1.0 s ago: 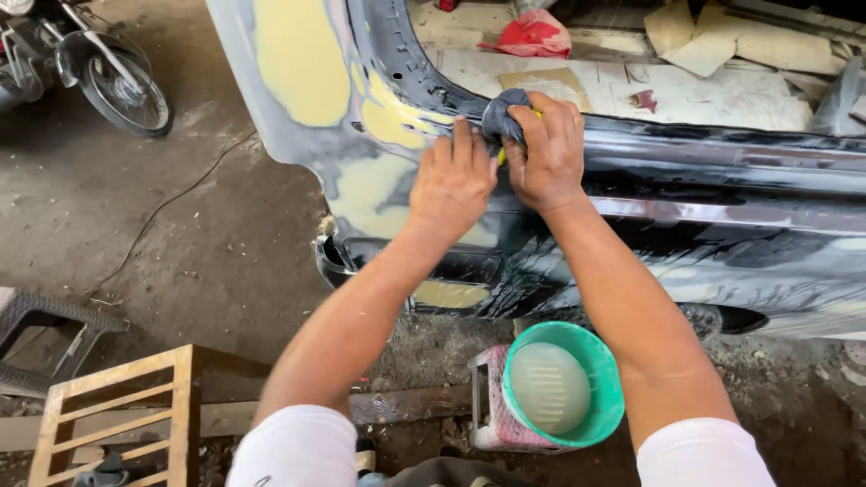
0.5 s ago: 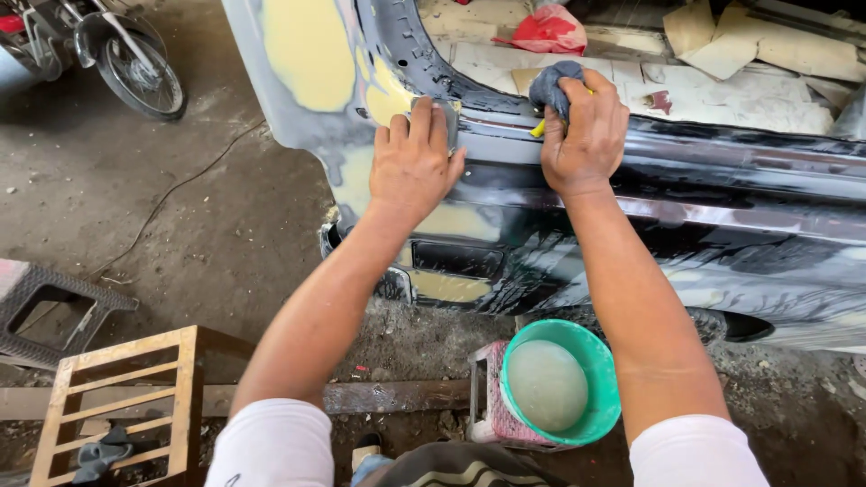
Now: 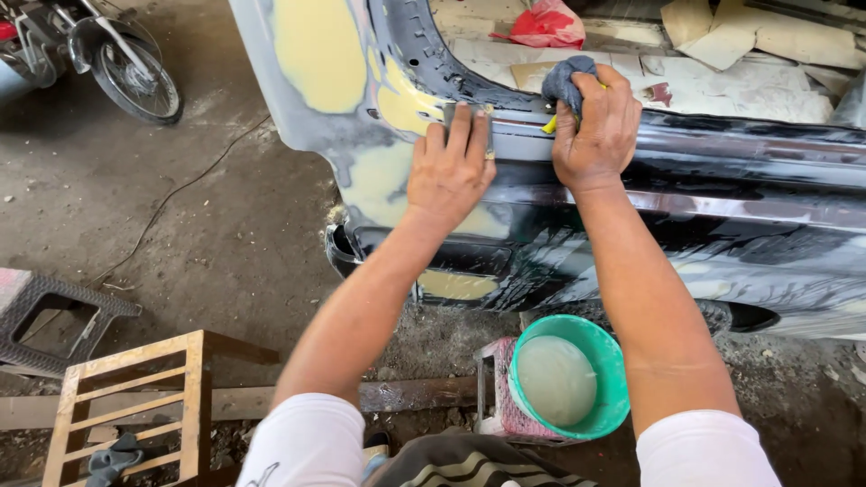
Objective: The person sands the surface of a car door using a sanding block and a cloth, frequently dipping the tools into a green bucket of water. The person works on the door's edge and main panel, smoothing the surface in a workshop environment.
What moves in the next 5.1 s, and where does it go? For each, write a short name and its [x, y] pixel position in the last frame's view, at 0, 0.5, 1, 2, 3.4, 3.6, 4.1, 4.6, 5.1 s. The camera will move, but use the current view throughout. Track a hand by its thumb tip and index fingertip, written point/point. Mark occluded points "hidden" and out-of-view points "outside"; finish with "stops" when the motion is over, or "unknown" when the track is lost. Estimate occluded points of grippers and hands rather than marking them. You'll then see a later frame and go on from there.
small grey sanding block: [470, 123] [437, 116] [416, 112] [379, 66] [401, 93] [376, 29] [416, 103] [372, 11] [375, 1]
blue-grey cloth bunched with a yellow piece: [570, 84] [568, 86] [569, 94] [569, 92] [503, 78] stops
left hand: [478, 153]/[467, 106] [463, 158]/[461, 117] [452, 160]/[447, 119] [394, 118]/[387, 78] [410, 129]/[408, 94] [394, 94]/[392, 54] [444, 140]/[437, 107] [390, 90]/[385, 45] [389, 76]/[383, 37]
right hand: [560, 98]/[577, 74] [558, 104]/[576, 78] [561, 105]/[578, 80] [561, 106]/[577, 80] [496, 95]/[509, 67] stops

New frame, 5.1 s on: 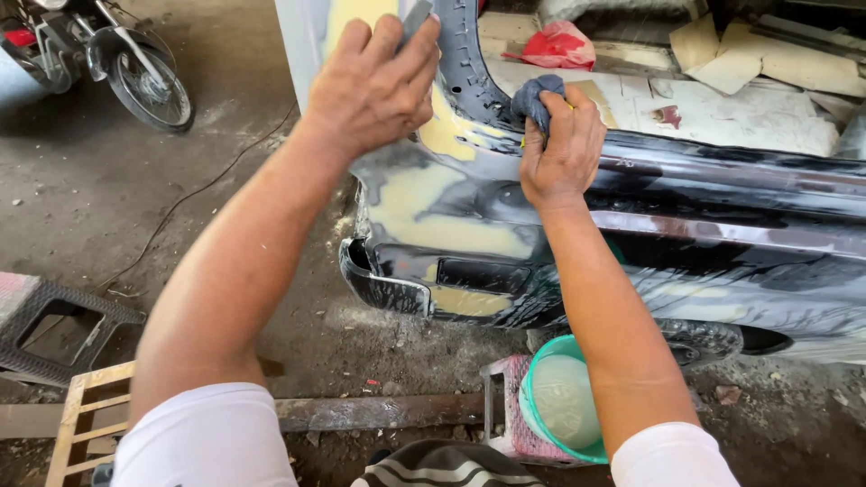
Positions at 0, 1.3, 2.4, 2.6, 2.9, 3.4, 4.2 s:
small grey sanding block: [415, 23] [412, 15] [436, 131] [422, 40] [440, 126] [424, 89] [379, 268]
blue-grey cloth bunched with a yellow piece: [539, 101] [540, 107] [542, 109] [545, 114] [539, 113] [539, 112] [436, 126]
left hand: [425, 96]/[422, 57] [419, 82]/[422, 44] [443, 167]/[449, 127] [429, 112]/[434, 66] [447, 165]/[449, 126] [444, 150]/[444, 112] [381, 281]/[379, 255]
right hand: [531, 119]/[547, 93] [532, 121]/[547, 95] [534, 123]/[548, 99] [533, 126]/[549, 102] [531, 122]/[547, 100] [530, 128]/[545, 104] [426, 121]/[451, 116]

